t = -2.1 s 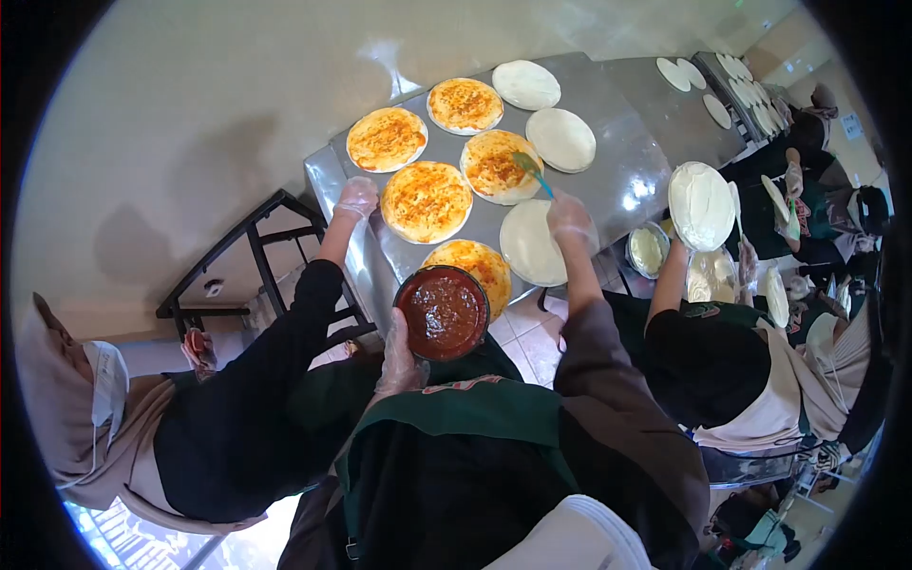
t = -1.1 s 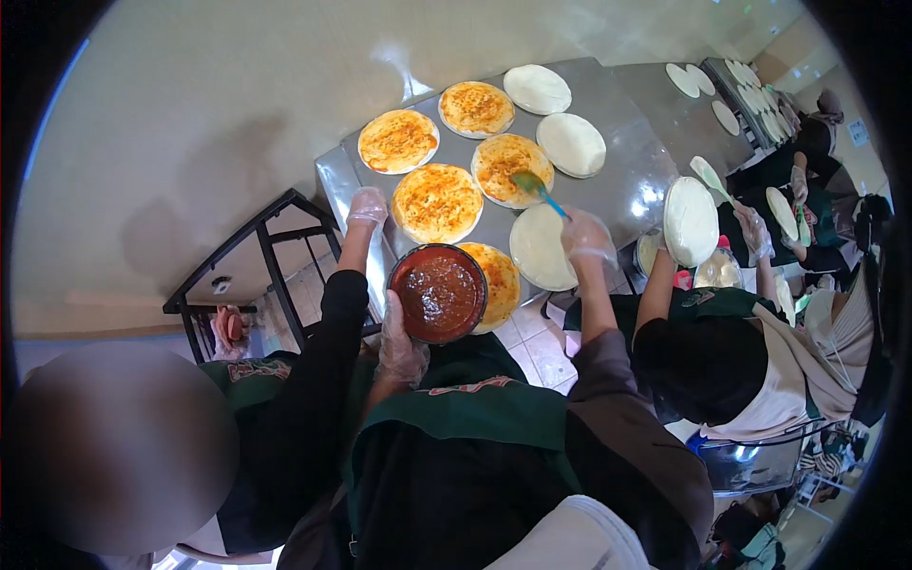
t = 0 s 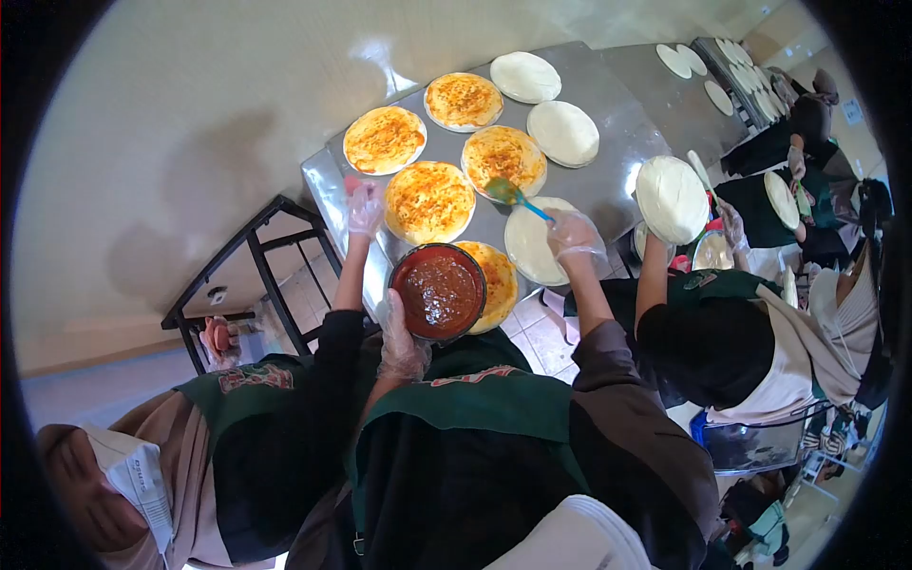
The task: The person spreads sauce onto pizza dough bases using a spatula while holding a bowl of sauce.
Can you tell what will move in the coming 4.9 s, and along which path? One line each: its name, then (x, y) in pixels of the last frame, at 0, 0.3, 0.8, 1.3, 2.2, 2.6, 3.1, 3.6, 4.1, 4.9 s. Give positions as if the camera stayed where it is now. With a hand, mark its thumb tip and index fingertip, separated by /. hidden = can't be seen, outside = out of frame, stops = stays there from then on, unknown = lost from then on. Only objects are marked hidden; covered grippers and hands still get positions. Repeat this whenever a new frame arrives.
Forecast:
red and black sauce bowl: (436, 292) (436, 290) (432, 285) (451, 277) (456, 260) (450, 273) (441, 275) (436, 281) (439, 282) (440, 288)
green spatula with blue handle: (520, 199) (541, 206) (540, 224) (485, 276) (568, 243) (576, 246) (546, 261) (561, 264) (553, 265) (559, 288)
left hand: (388, 290)/(417, 273) (391, 287)/(419, 272) (386, 283)/(414, 266) (427, 270)/(418, 259) (418, 255)/(436, 244) (407, 271)/(428, 259) (397, 273)/(422, 259) (395, 280)/(417, 268) (396, 280)/(420, 269) (399, 285)/(423, 273)
right hand: (551, 221)/(550, 214) (573, 232)/(573, 223) (565, 249)/(565, 243) (523, 304)/(521, 306) (584, 278)/(586, 274) (591, 282)/(593, 280) (571, 282)/(571, 276) (589, 292)/(584, 283) (581, 294)/(578, 283) (580, 327)/(581, 313)

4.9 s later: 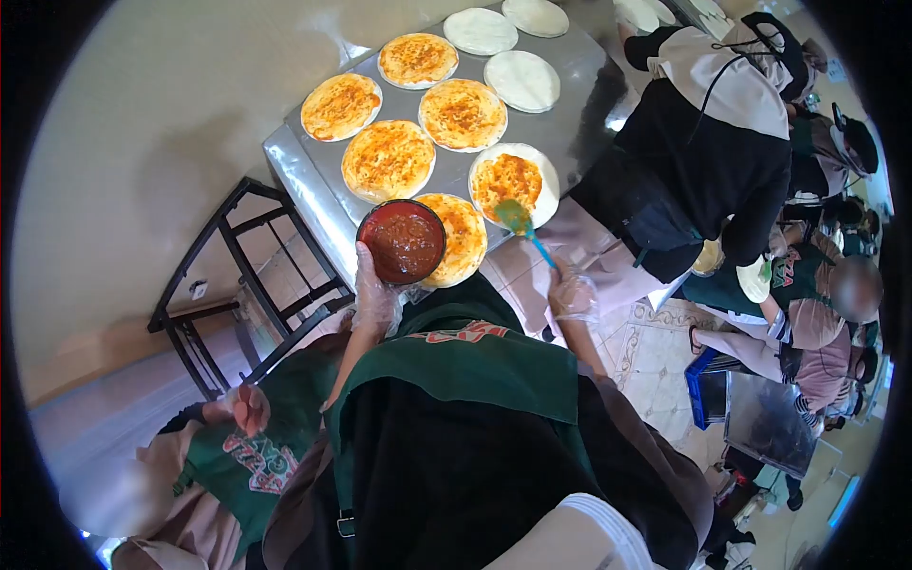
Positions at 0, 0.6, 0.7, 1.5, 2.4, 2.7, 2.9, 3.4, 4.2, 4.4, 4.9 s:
red and black sauce bowl: (400, 242) (409, 241) (408, 240) hidden (402, 238) (398, 238) (399, 238) (401, 229) (439, 139) (451, 119) (461, 68)
green spatula with blue handle: (529, 234) (562, 219) (532, 223) (559, 228) (523, 174) (516, 175) (517, 173) (512, 172) (464, 157) (478, 134) (532, 67)
right hand: (554, 272)/(555, 258) (566, 261)/(572, 251) (547, 262)/(552, 249) (572, 267)/(574, 255) (543, 202)/(543, 196) (542, 200)/(543, 195) (544, 198)/(544, 194) (531, 204)/(535, 200) (497, 181)/(491, 199) (508, 158)/(502, 177) (556, 92)/(548, 103)

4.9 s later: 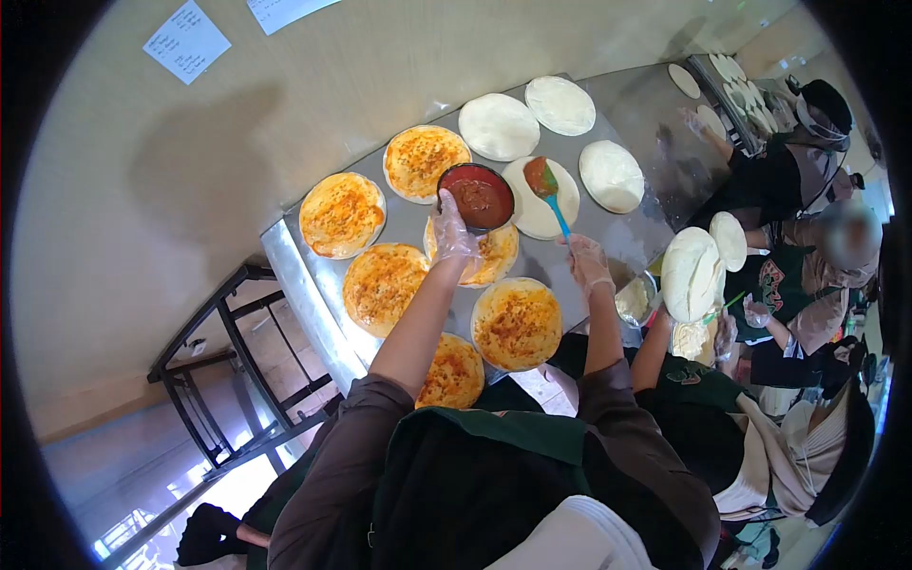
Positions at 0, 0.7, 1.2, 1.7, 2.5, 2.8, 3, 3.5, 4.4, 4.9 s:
red and black sauce bowl: (475, 198) (432, 286) (435, 311) (436, 311) (438, 311) (436, 313) (436, 317) (440, 318) (447, 307) (446, 306)
green spatula with blue handle: (551, 199) (545, 224) (563, 201) (589, 188) (546, 197) (553, 199) (545, 220) (590, 247) (556, 203) (570, 187)
left hand: (443, 189)/(448, 190) (389, 285)/(409, 269) (394, 311)/(413, 294) unknown
right hand: (573, 235)/(563, 244) (564, 254)/(564, 246) (554, 233)/(545, 235) (581, 218)/(573, 222) (565, 232)/(563, 219) (570, 234)/(570, 221) (563, 253)/(563, 241) (590, 281)/(594, 269) (573, 235)/(574, 225) (579, 218)/(579, 212)

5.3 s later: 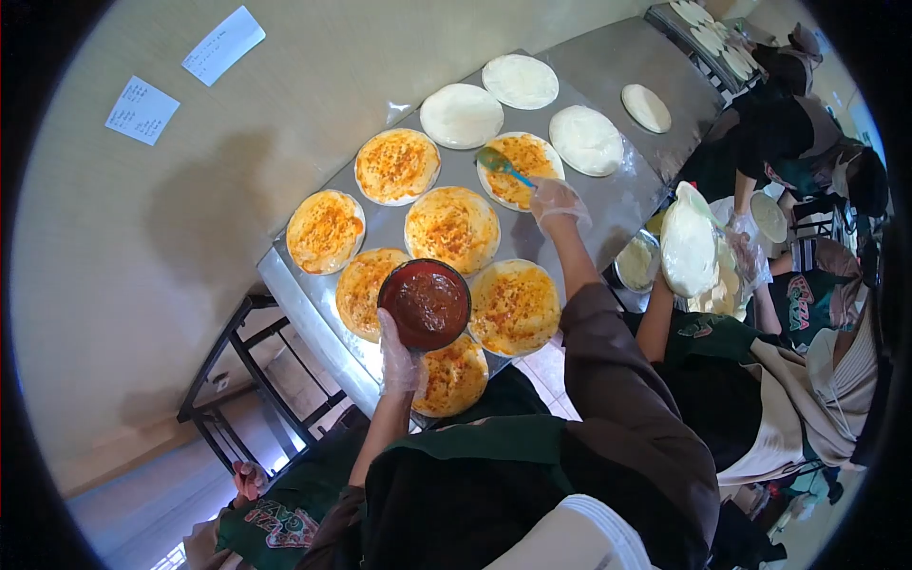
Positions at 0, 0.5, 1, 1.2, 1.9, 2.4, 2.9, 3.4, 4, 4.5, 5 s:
red and black sauce bowl: (423, 305) (423, 309) (450, 279) (465, 252) (461, 235) (443, 255) (433, 226) (438, 168) (410, 189) (386, 217) (381, 225)
green spatula with blue handle: (509, 170) (565, 215) (531, 239) (492, 256) (562, 194) (543, 201) (482, 227) (471, 172) (469, 122) (477, 103) (452, 122)
left hand: (378, 310)/(400, 289) (380, 316)/(401, 295) (412, 279)/(430, 265) (432, 248)/(437, 244) (422, 232)/(437, 231) (401, 256)/(418, 247) (408, 220)/(403, 218) (403, 161)/(413, 167) (366, 193)/(387, 186) (344, 228)/(365, 216) (336, 238)/(359, 225)
right hand: (535, 188)/(533, 179) (583, 239)/(583, 237) (558, 283)/(549, 273) (528, 293)/(523, 281) (576, 228)/(581, 222) (555, 236)/(559, 232) (523, 253)/(521, 254) (501, 195)/(495, 212) (497, 145)/(499, 144) (497, 121)/(497, 119) (483, 135)/(480, 129)

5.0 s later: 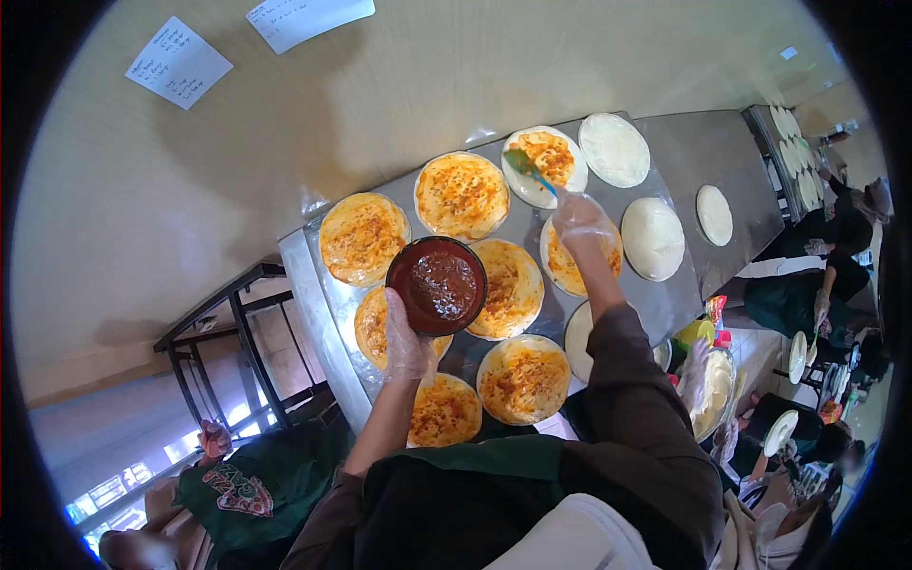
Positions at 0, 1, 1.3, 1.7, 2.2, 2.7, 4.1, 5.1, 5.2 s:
red and black sauce bowl: (436, 286) (431, 299) (437, 300) (441, 297) (441, 301) (440, 302) (475, 230) (467, 262) (464, 264)
green spatula with blue handle: (537, 175) (592, 210) (604, 217) (597, 189) (583, 188) (577, 210) (561, 159) (582, 164) (591, 181)
left hand: (386, 289)/(411, 271) (382, 304)/(405, 283) (386, 304)/(411, 283) (390, 302)/(416, 280) (391, 305)/(415, 286) (389, 309)/(413, 285) (434, 225)/(441, 223) (422, 260)/(441, 249) (420, 263)/(437, 249)
right hand: (564, 204)/(563, 194) (613, 244)/(612, 234) (618, 247)/(617, 237) (606, 222)/(607, 212) (609, 221)/(609, 209) (591, 248)/(590, 240) (579, 184)/(581, 185) (596, 189)/(598, 191) (605, 203)/(607, 205)

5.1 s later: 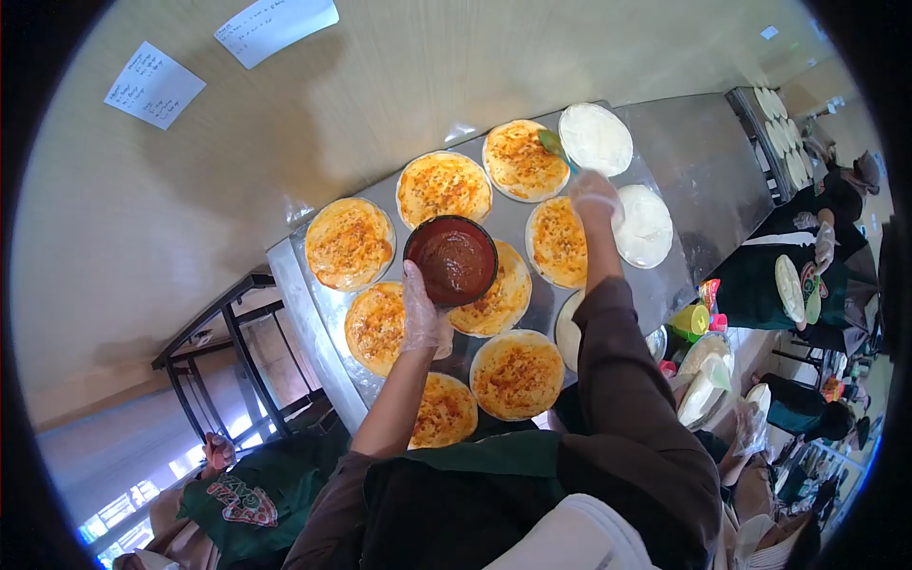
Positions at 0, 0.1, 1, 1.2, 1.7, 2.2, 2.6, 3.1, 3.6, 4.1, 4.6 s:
red and black sauce bowl: (450, 261) (447, 263) (447, 291) (451, 313) (467, 329) (503, 346) (507, 344) (483, 393) (464, 418) (458, 426) (494, 423)
green spatula with blue handle: (563, 155) (572, 172) (539, 208) (526, 188) (513, 361) (532, 372) (605, 355) (606, 363) (587, 379) (601, 392) (617, 375)
left hand: (405, 262)/(424, 249) (402, 265)/(420, 250) (403, 294)/(420, 277) (408, 315)/(429, 292) (435, 324)/(435, 311) (474, 338)/(482, 320) (475, 336)/(485, 321) (438, 400)/(468, 370) (413, 427)/(447, 390) (403, 437)/(436, 400) (447, 441)/(467, 401)
right hand: (578, 180)/(580, 181) (588, 193)/(590, 196) (555, 247)/(554, 244) (549, 217)/(548, 211) (543, 394)/(544, 396) (543, 404)/(533, 416) (610, 391)/(606, 393) (607, 397)/(605, 395) (596, 409)/(596, 399) (610, 419)/(609, 413) (637, 402)/(633, 391)

